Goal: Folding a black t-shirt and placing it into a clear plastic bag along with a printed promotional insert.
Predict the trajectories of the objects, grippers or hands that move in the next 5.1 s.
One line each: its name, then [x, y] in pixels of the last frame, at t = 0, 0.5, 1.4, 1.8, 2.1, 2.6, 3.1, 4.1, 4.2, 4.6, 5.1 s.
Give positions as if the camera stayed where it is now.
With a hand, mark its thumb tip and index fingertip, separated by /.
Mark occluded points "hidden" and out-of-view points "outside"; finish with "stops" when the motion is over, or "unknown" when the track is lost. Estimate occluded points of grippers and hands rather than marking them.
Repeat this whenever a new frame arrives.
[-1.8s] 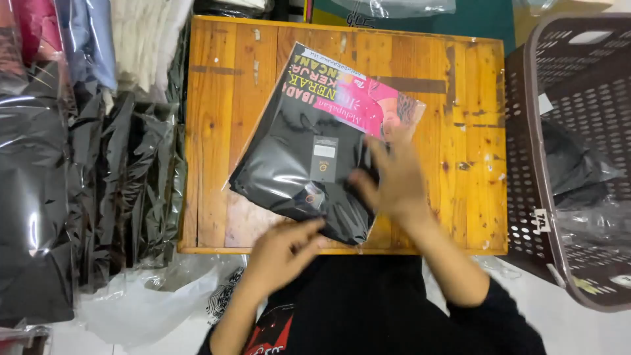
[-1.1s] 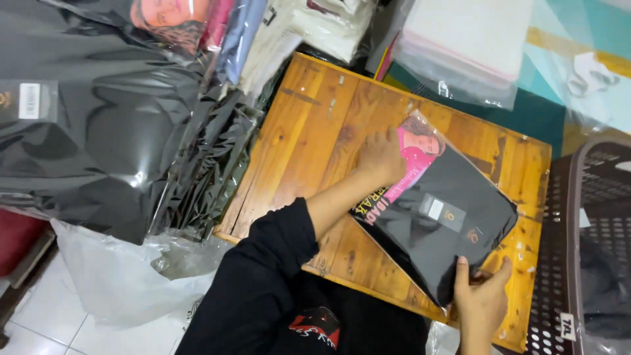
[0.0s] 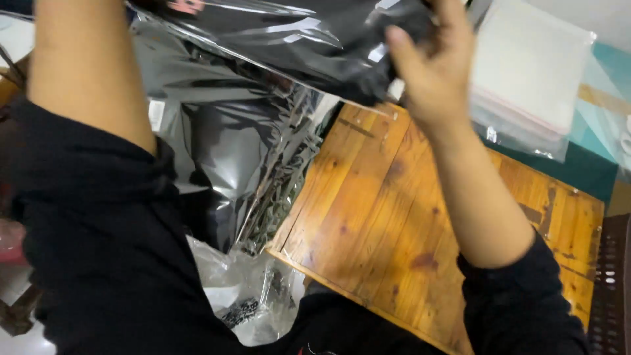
packaged black t-shirt with pink print: [286, 25] [243, 9] [240, 7] [251, 16] [252, 9] outside outside hidden hidden hidden hidden
right hand: [391, 26]/outside [287, 41]/[296, 2] [285, 60]/[282, 6] [288, 64]/[286, 13] [286, 65]/[284, 14] [370, 123]/[360, 80] [494, 284]/[505, 257] [548, 330]/[565, 311] [551, 332]/[569, 313] outside/[565, 352] outside

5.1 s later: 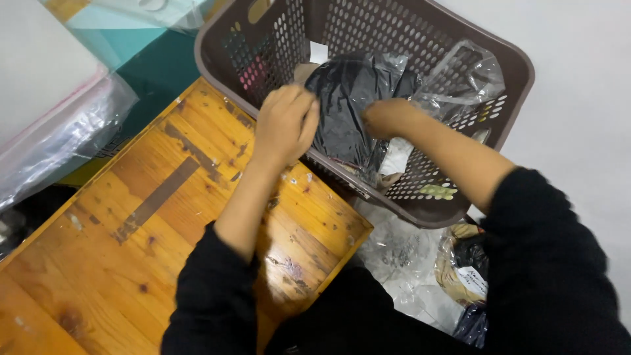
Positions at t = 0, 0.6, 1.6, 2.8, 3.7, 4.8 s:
folded black t-shirt with pink print: [357, 106] [357, 100] [350, 101] [158, 292] [167, 289] [180, 280]
wrinkled clear plastic bag: [357, 106] [357, 100] [349, 101] [149, 301] [160, 296] [166, 297]
left hand: [314, 107]/[312, 110] [329, 110]/[317, 106] [314, 107]/[318, 98] [115, 320]/[96, 304] [155, 319]/[107, 289] [158, 318]/[113, 285]
right hand: [366, 131]/[371, 126] [344, 163]/[333, 135] [370, 108]/[358, 93] [221, 253]/[228, 229] [282, 185]/[285, 185] [254, 195]/[255, 192]

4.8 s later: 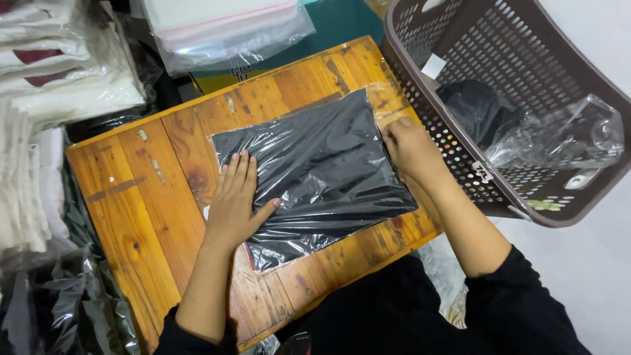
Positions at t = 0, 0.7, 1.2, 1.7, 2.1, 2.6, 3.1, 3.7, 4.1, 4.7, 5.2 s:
folded black t-shirt with pink print: [311, 179] [319, 174] [456, 108] [350, 99] [256, 163] [259, 181] stops
wrinkled clear plastic bag: [314, 179] [314, 178] [295, 181] [367, 278] [357, 288] [438, 272] [425, 281] stops
left hand: [281, 203]/[255, 160] [278, 206]/[252, 163] [270, 204]/[245, 160] [372, 286]/[374, 254] [360, 271]/[363, 230] [293, 192]/[256, 160] [289, 233]/[262, 197] [266, 208]/[247, 180] [265, 209]/[247, 180] [267, 209]/[223, 184] [266, 210]/[226, 184]
right hand: [387, 139]/[388, 137] [376, 152]/[374, 139] [512, 74]/[527, 31] [314, 68]/[329, 58] [305, 212]/[292, 189] [467, 257]/[473, 244] [466, 252]/[464, 249] [361, 176]/[375, 175] [322, 166]/[322, 149] [264, 190]/[236, 186] [224, 110]/[242, 109]

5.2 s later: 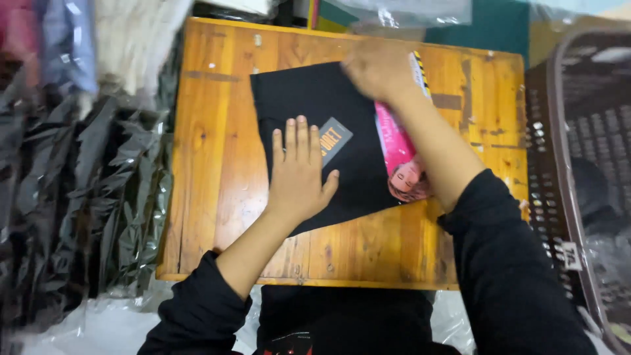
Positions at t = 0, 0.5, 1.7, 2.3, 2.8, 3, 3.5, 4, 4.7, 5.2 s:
folded black t-shirt with pink print: [343, 143] [343, 143] [347, 137] [358, 152] stops
smooth clear plastic bag: hidden hidden hidden hidden hidden hidden outside outside [394, 114] [398, 95]
left hand: [336, 173]/[315, 127] [335, 173]/[313, 128] [304, 220]/[310, 188] [259, 209]/[233, 184] [308, 228]/[291, 181] [266, 174]/[264, 138] [303, 77]/[292, 36] [300, 68]/[283, 35] [325, 74]/[305, 10] [359, 113]/[354, 92]
right hand: [347, 56]/[360, 66] [278, 64]/[266, 45] [368, 158]/[355, 129] [373, 153]/[375, 102] [411, 150]/[426, 116] [418, 164]/[433, 126] [416, 0]/outside outside [379, 144]/[373, 154] [504, 110]/[422, 88]

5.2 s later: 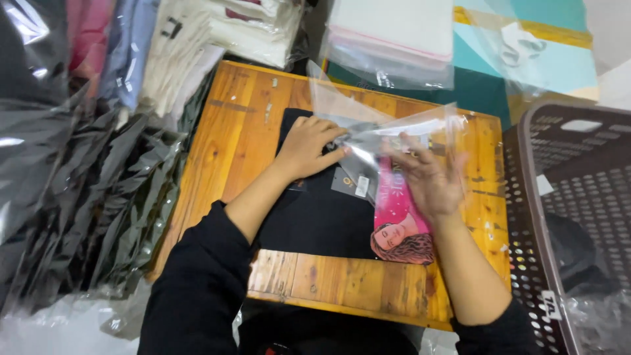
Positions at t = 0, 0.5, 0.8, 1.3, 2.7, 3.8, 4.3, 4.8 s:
folded black t-shirt with pink print: [350, 189] [350, 189] [350, 189] [350, 189] [350, 189] [406, 260] [399, 259] [405, 222]
smooth clear plastic bag: [383, 138] [368, 148] [362, 144] [381, 144] [293, 151] [287, 127] [295, 130] [293, 141]
left hand: [349, 150]/[347, 134] [308, 113]/[291, 91] [303, 108]/[295, 99] [301, 104]/[315, 88] [392, 223]/[374, 158] [332, 190]/[349, 165] [335, 194]/[356, 171] [339, 223]/[358, 175]
right hand: [469, 156]/[402, 134] [425, 167]/[412, 141] [426, 160]/[419, 141] [438, 143]/[434, 138] [378, 170]/[378, 158] [420, 208]/[425, 184] [398, 190]/[403, 185] [419, 158]/[426, 156]

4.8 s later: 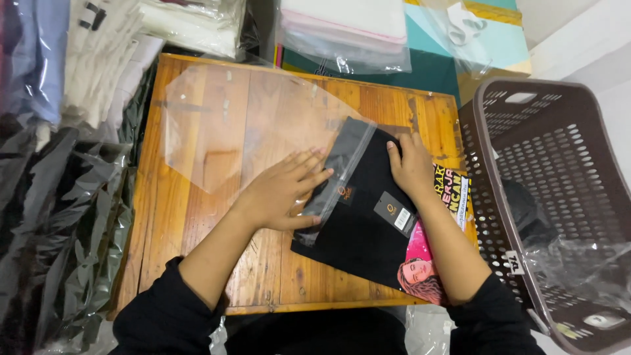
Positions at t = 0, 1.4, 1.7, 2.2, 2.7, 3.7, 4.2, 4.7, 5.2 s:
folded black t-shirt with pink print: [383, 209] [386, 192] [384, 193] [372, 192] [360, 193] [348, 196] [346, 200] [346, 200] [341, 202]
smooth clear plastic bag: [261, 143] [275, 145] [273, 147] [274, 145] [279, 146] [271, 150] [272, 151] [265, 151] [265, 151]
left hand: [322, 223]/[335, 171] [287, 209]/[285, 197] [276, 206]/[279, 192] [269, 206]/[266, 209] [264, 211]/[258, 210] [246, 204]/[247, 209] [239, 208]/[244, 210] [239, 206]/[239, 209] [238, 201]/[240, 199]
right hand: [389, 144]/[395, 141] [338, 223]/[332, 212] [342, 219]/[330, 208] [302, 229]/[297, 209] [290, 212]/[281, 197] [285, 214]/[270, 195] [278, 219]/[265, 199] [281, 221]/[267, 196] [273, 212]/[254, 192]

